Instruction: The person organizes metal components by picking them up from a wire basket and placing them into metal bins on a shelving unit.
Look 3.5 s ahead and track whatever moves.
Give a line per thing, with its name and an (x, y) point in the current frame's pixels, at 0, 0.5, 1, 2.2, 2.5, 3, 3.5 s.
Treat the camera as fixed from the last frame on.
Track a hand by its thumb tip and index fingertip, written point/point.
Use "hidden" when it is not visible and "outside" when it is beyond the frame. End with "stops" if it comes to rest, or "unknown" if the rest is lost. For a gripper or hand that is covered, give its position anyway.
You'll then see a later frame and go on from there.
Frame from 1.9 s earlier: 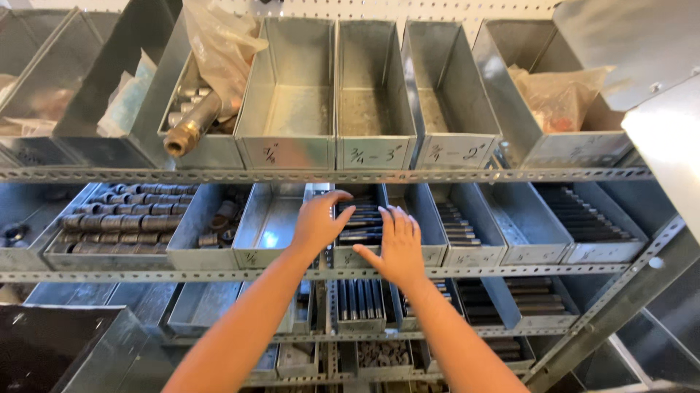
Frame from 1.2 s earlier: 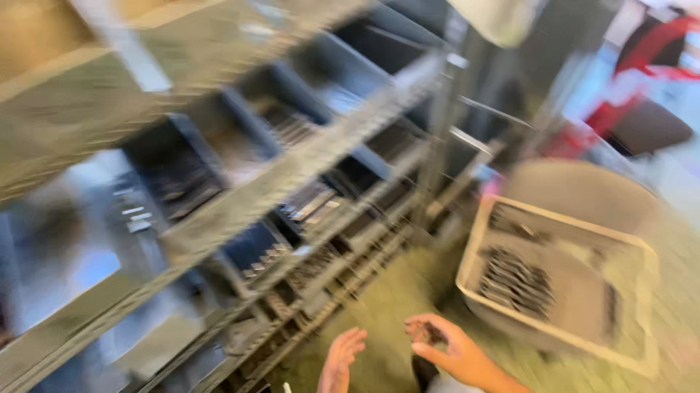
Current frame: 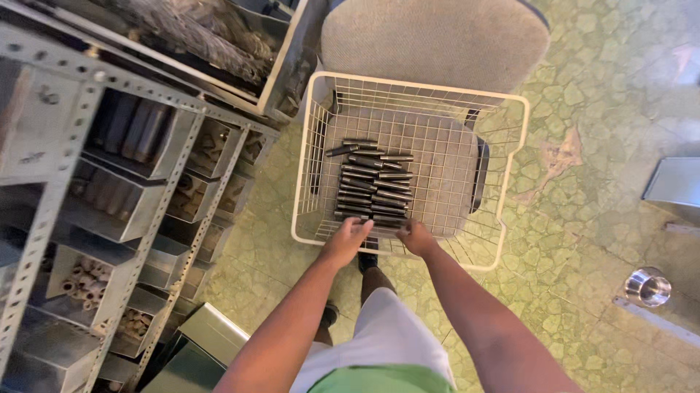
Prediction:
dark threaded steel pipe nipple: (387, 224) (396, 223) (395, 222) outside outside outside outside
left hand: (374, 222)/(359, 220) (394, 210)/(376, 217) (370, 222)/(356, 219) outside outside outside outside
right hand: (394, 234)/(402, 226) (402, 228)/(410, 223) (404, 226)/(411, 220) outside outside outside outside

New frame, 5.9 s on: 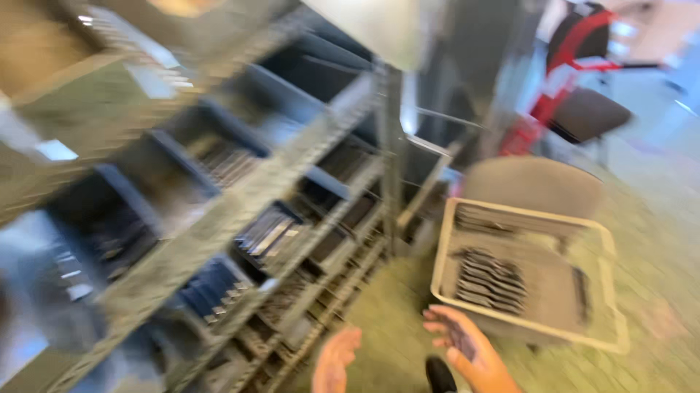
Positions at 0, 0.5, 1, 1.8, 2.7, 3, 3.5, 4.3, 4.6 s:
dark threaded steel pipe nipple: hidden (475, 301) (475, 301) (480, 304) (486, 291) (493, 305) (435, 327) (289, 388) (246, 362)
left hand: (340, 339)/(350, 325) (441, 270)/(442, 259) (490, 279)/(482, 280) (480, 302)/(472, 297) (477, 291)/(466, 283) (477, 306)/(463, 294) (423, 340)/(410, 333) outside outside/(209, 383)
right hand: (447, 353)/(433, 311) (568, 290)/(553, 271) (535, 290)/(533, 289) (487, 317)/(487, 313) (506, 301)/(502, 296) (511, 305)/(518, 307) (455, 322)/(443, 313) (310, 383)/(298, 370) (278, 353)/(262, 335)

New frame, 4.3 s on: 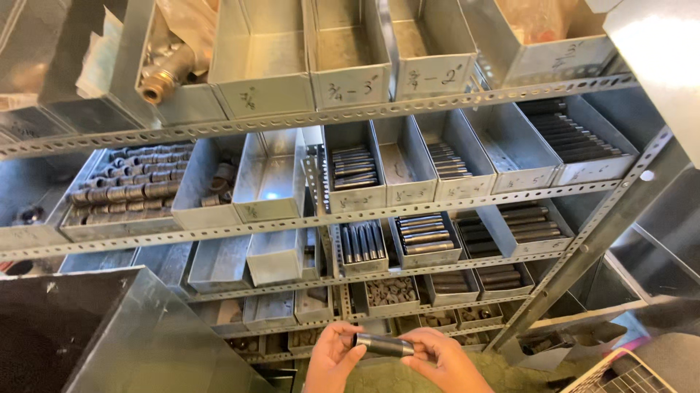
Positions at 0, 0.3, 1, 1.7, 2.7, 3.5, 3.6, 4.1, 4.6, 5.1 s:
dark threaded steel pipe nipple: (383, 345) (377, 299) (369, 165) (349, 171) (349, 176) (354, 182) (354, 182) hidden hidden hidden
left hand: (363, 338)/(357, 331) (360, 305)/(354, 288) (339, 186)/(331, 181) (330, 168)/(314, 153) (329, 168)/(318, 154) (345, 232)/(330, 214) (350, 289)/(342, 270) (391, 355)/(399, 337) (475, 376)/(485, 366) outside
right hand: (402, 355)/(395, 340) (398, 313)/(394, 292) (386, 172)/(390, 160) (357, 168)/(357, 157) (366, 174)/(362, 176) (422, 257)/(417, 242) (432, 296)/(428, 274) (475, 388)/(479, 351) outside outside

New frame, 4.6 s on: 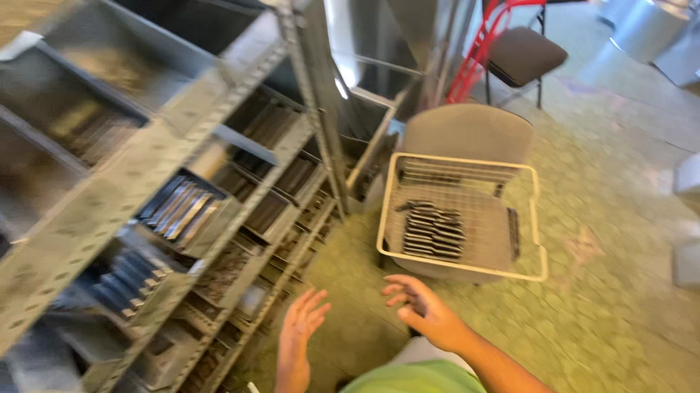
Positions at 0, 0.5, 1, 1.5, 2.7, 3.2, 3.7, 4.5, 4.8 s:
dark threaded steel pipe nipple: hidden hidden (443, 258) (443, 258) (445, 266) (392, 262) (300, 307) (140, 333) (46, 281)
left hand: (302, 319)/(313, 290) (392, 251)/(389, 248) (431, 237)/(419, 243) (449, 235)/(431, 232) (439, 256)/(429, 251) (389, 269)/(378, 266) (275, 337)/(272, 329) outside/(84, 384) outside
right hand: (400, 306)/(390, 278) (444, 280)/(435, 272) (454, 254)/(454, 255) (454, 246)/(462, 244) (470, 244)/(464, 237) (410, 232)/(401, 230) (311, 293)/(304, 287) (141, 348)/(126, 333) (59, 288)/(49, 272)

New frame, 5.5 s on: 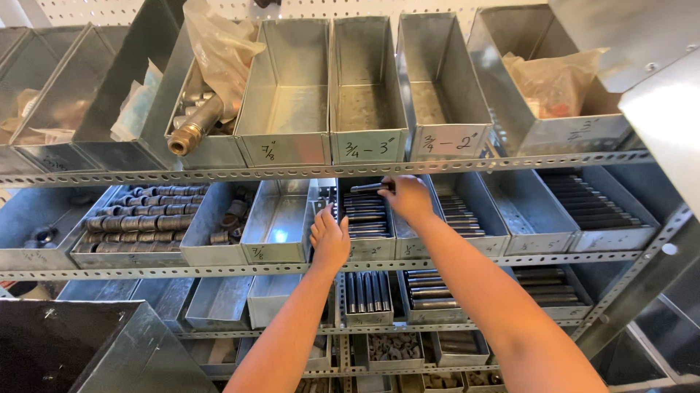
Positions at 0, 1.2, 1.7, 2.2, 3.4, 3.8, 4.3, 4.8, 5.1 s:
left hand: (346, 217)/(329, 206) (346, 219)/(335, 207) (348, 220)/(332, 208) (339, 351)/(349, 336) outside outside outside outside outside
right hand: (381, 192)/(384, 183) (363, 165)/(362, 160) (404, 269)/(404, 255) outside/(443, 373) outside outside outside outside outside

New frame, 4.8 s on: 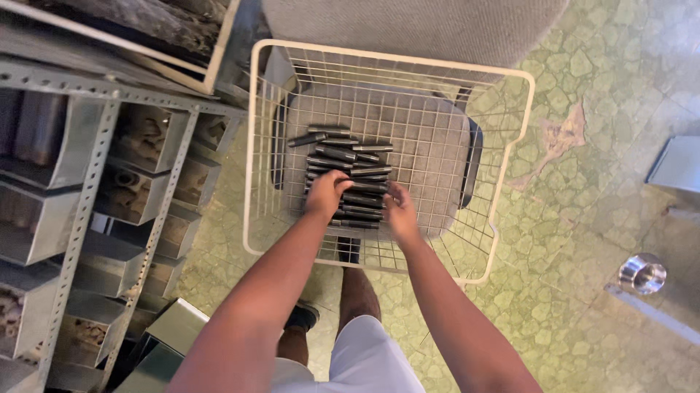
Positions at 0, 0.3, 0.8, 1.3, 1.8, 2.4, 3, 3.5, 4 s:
dark threaded steel pipe nipple: (366, 186) (350, 218) (160, 369) outside hidden hidden hidden hidden hidden
left hand: (350, 184)/(346, 181) (326, 224)/(318, 216) (153, 377)/(149, 359) outside unknown
right hand: (384, 196)/(391, 183) (372, 223)/(379, 203) outside/(158, 362) outside outside unknown

